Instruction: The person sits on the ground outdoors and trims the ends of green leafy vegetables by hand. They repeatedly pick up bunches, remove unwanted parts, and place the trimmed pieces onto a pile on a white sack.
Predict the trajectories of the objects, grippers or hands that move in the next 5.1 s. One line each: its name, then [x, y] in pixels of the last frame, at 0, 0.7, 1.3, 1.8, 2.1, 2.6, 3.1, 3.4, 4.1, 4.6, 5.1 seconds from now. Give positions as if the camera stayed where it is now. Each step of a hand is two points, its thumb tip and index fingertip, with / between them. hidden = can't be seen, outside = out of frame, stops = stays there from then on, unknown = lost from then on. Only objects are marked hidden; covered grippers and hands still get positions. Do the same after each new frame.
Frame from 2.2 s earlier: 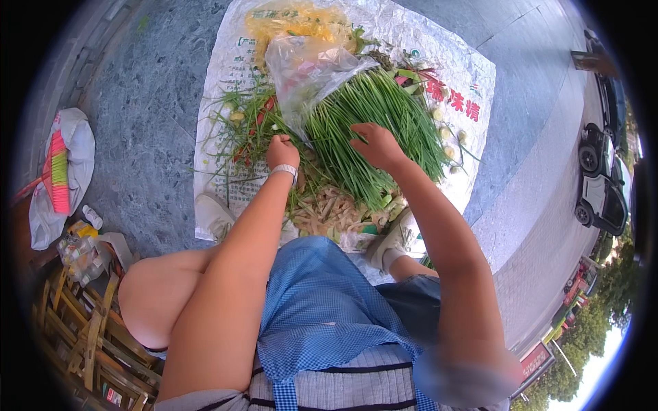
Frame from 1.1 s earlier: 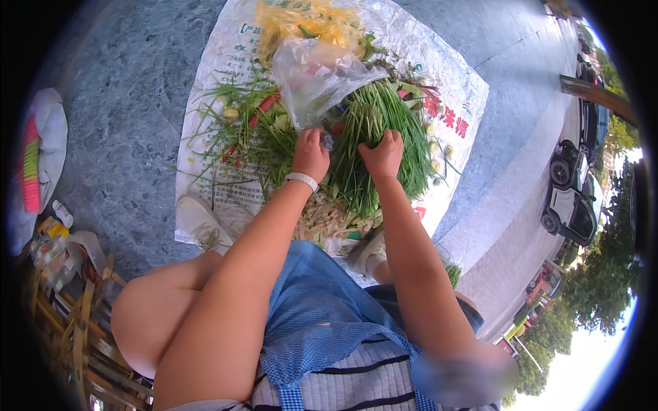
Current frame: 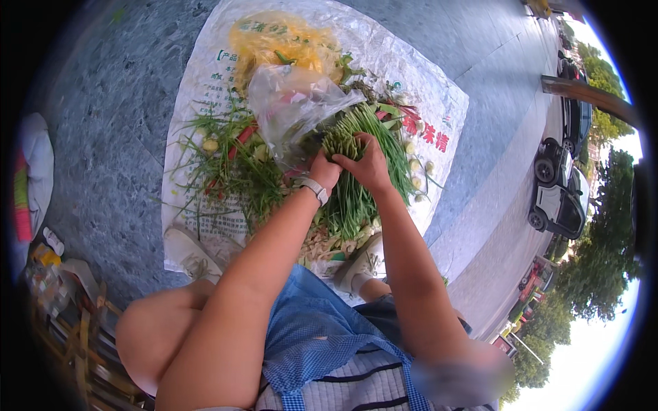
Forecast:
bunch of green garlic chives: [350, 170] [374, 181] [378, 188] [370, 186] [373, 186] [400, 193] [487, 210] [502, 222] [428, 356] [345, 284] [276, 260]
left hand: [340, 164]/[339, 141] [350, 162]/[340, 138] [325, 143]/[323, 133] [366, 155]/[367, 155] [364, 151]/[367, 146] [359, 153]/[357, 137] [347, 134]/[351, 123] [364, 119]/[372, 108] [460, 336]/[463, 287] [336, 257]/[350, 234] [241, 203]/[262, 205]
right hand: [336, 160]/[360, 135] [374, 163]/[383, 139] [384, 164]/[389, 146] [367, 164]/[374, 144] [375, 159]/[379, 149] [437, 168]/[444, 160] [552, 230]/[556, 217] [564, 231]/[572, 221] [467, 389]/[495, 371] [359, 247]/[330, 239] [243, 278]/[249, 275]

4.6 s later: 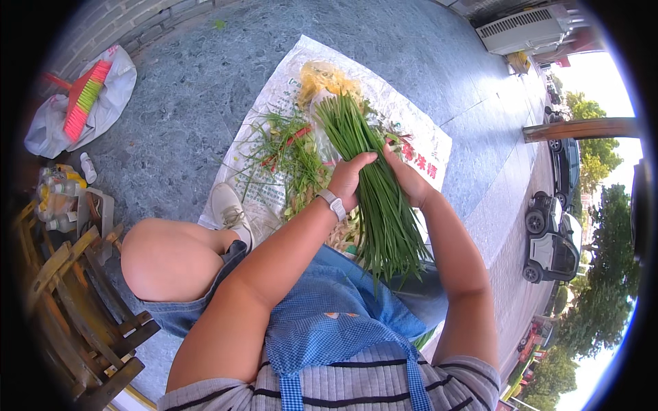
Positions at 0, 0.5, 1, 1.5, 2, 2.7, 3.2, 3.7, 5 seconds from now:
bunch of green garlic chives: [374, 185] [313, 210] [295, 192] [324, 127] [417, 115] [462, 132] [466, 145] [457, 147] [446, 140]
left hand: [372, 154]/[377, 152] [290, 173]/[304, 181] [287, 176]/[297, 178] [320, 161]/[314, 156] [316, 87]/[314, 83] [409, 118]/[412, 104] [409, 105]/[411, 102] [415, 110]/[414, 98] [396, 97]/[395, 87]
right hand: [384, 148]/[365, 163] [300, 187]/[298, 201] [289, 196]/[288, 203] [331, 176]/[332, 164] [424, 159]/[425, 149] [455, 181]/[461, 171] [461, 191]/[465, 181] [454, 195]/[461, 181] [447, 191]/[454, 175]

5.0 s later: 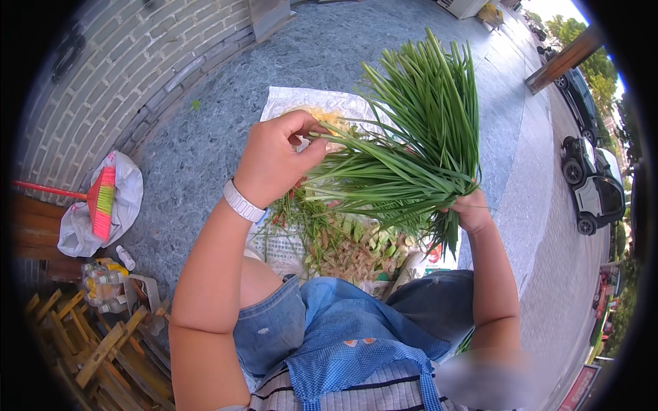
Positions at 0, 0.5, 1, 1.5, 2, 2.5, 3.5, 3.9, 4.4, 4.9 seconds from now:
left hand: [322, 143]/[320, 132] [283, 128]/[275, 124] [326, 158]/[324, 146] [300, 140]/[297, 136] [327, 155]/[324, 149] [330, 162]/[329, 156] [318, 144]/[308, 138] [316, 149]/[314, 140] [322, 150]/[317, 150] [314, 142]/[304, 151]

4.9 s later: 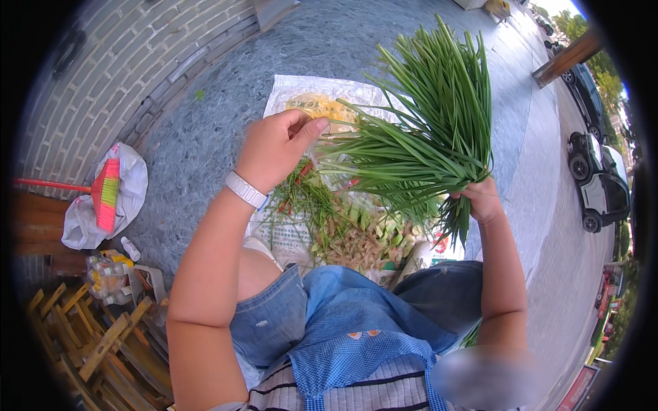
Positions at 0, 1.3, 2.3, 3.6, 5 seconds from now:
bunch of green garlic chives: [433, 134] [442, 135] [436, 136] [423, 129] [415, 128]
left hand: [321, 126]/[310, 136] [301, 125]/[295, 131] [341, 141]/[337, 142] [302, 138]/[309, 131] [298, 133]/[302, 126]
right hand: [453, 183]/[454, 169] [458, 182]/[460, 168] [454, 177]/[451, 164] [433, 176]/[433, 162] [431, 181]/[429, 167]

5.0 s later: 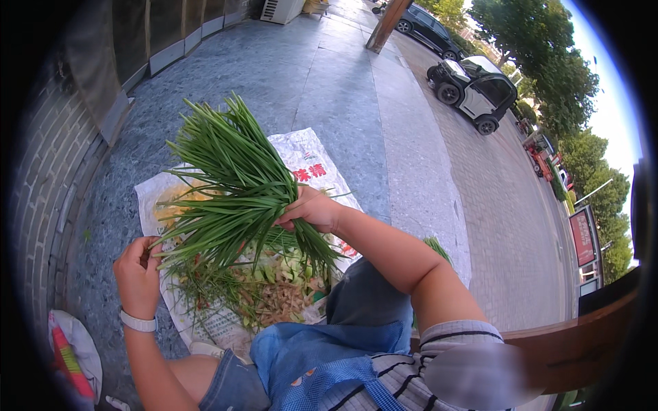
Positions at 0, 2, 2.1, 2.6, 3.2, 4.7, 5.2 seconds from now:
bunch of green garlic chives: [239, 187] [254, 184] [254, 183] [255, 186] [256, 185] [259, 179] [258, 176]
left hand: [154, 252]/[154, 244] [157, 238]/[160, 236] [156, 238]/[160, 237] [144, 242]/[148, 239] [168, 246]/[158, 240] [154, 240]/[158, 237] [218, 268]/[210, 261]
right hand: [278, 222]/[269, 211] [294, 205]/[285, 195] [294, 205]/[285, 195] [294, 206]/[287, 194] [294, 207]/[287, 194] [301, 199]/[290, 191] [300, 197]/[292, 192]

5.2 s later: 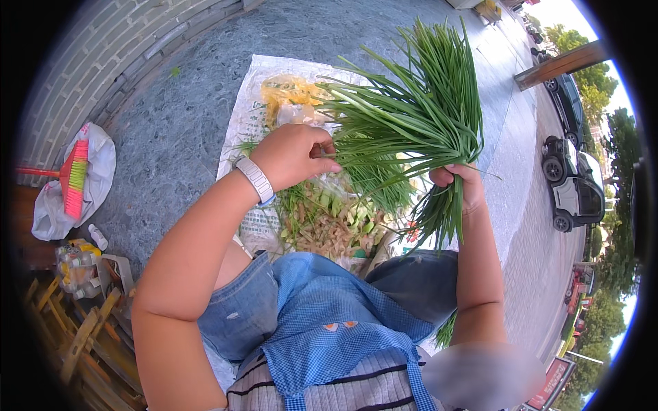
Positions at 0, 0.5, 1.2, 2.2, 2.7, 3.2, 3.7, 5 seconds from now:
bunch of green garlic chives: [424, 118] [424, 118] [435, 119] [436, 132] [433, 136] [414, 131] [389, 144] [388, 149]
left hand: [333, 169]/[325, 158] [319, 144]/[322, 147] [322, 166]/[305, 170] [330, 154]/[319, 155] [303, 128]/[306, 123] [284, 122]/[289, 114] [319, 117]/[316, 116] [320, 113]/[317, 102]
right hand: [448, 163]/[442, 153] [446, 163]/[443, 154] [458, 165]/[450, 154] [459, 180]/[448, 157] [447, 181]/[441, 159] [432, 187]/[431, 171] [420, 200]/[417, 156] [421, 203]/[418, 158]

